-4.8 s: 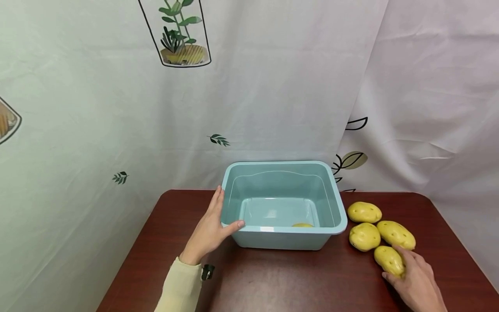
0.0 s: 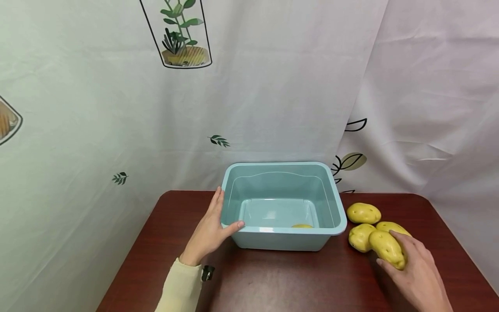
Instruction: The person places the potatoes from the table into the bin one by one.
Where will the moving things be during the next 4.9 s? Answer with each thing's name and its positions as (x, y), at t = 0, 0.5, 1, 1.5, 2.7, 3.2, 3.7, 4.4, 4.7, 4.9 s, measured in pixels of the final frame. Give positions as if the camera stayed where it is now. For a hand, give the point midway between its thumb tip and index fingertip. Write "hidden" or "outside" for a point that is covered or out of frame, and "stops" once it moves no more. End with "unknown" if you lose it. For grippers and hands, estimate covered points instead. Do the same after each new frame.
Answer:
yellow potato: (387, 248) (387, 246) (388, 244) (388, 243) (387, 237) (385, 235) (384, 234) (380, 231) stops
right hand: (387, 249) (387, 247) (387, 244) (386, 243) (385, 237) (383, 236) (382, 235) (379, 232) stops

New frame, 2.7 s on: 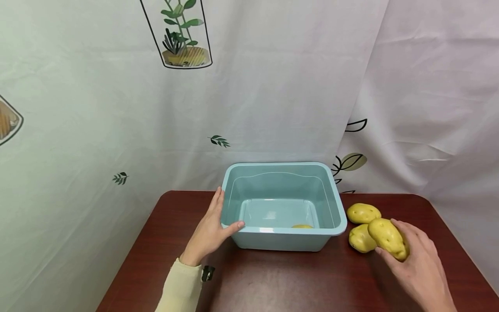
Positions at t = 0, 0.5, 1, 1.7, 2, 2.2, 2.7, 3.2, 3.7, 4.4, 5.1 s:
yellow potato: (387, 237) (385, 235) (384, 234) (380, 231) (378, 230) (377, 229) (373, 228) (369, 226) (367, 224) (363, 220) (359, 218)
right hand: (385, 237) (384, 236) (382, 236) (380, 233) (378, 232) (376, 231) (372, 229) (368, 227) (366, 224) (362, 222) (357, 219)

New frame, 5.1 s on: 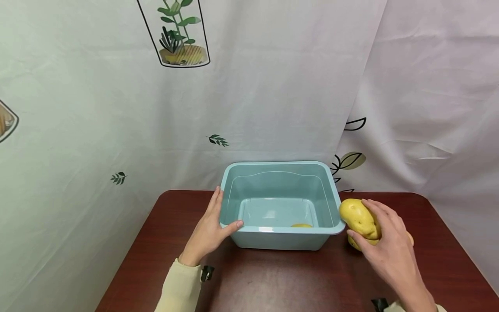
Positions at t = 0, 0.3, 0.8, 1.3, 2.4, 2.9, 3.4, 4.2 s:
yellow potato: (358, 217) (356, 216) (352, 215) (348, 213) (336, 211) (328, 210) (319, 210) (309, 209)
right hand: (356, 219) (354, 217) (349, 216) (346, 215) (332, 213) (324, 212) (315, 212) (304, 211)

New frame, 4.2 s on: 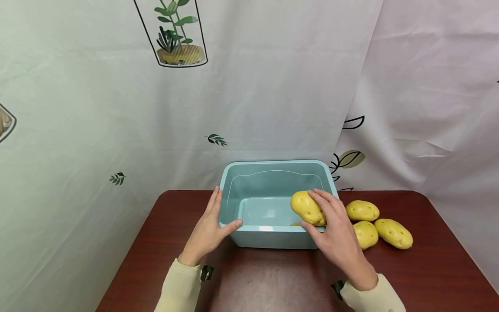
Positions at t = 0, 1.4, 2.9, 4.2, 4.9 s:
right hand: (303, 210) (293, 210) (304, 210) (324, 213) (332, 216)

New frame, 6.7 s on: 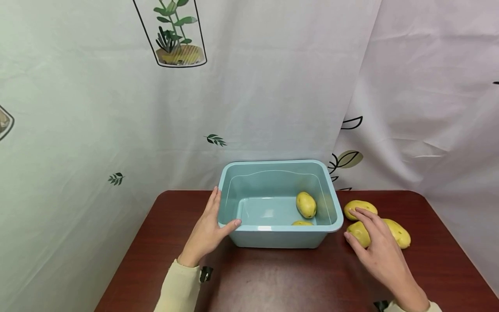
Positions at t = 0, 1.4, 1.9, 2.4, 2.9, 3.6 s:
right hand: (348, 226) (353, 232) (355, 235) (357, 237) (358, 240) (360, 242)

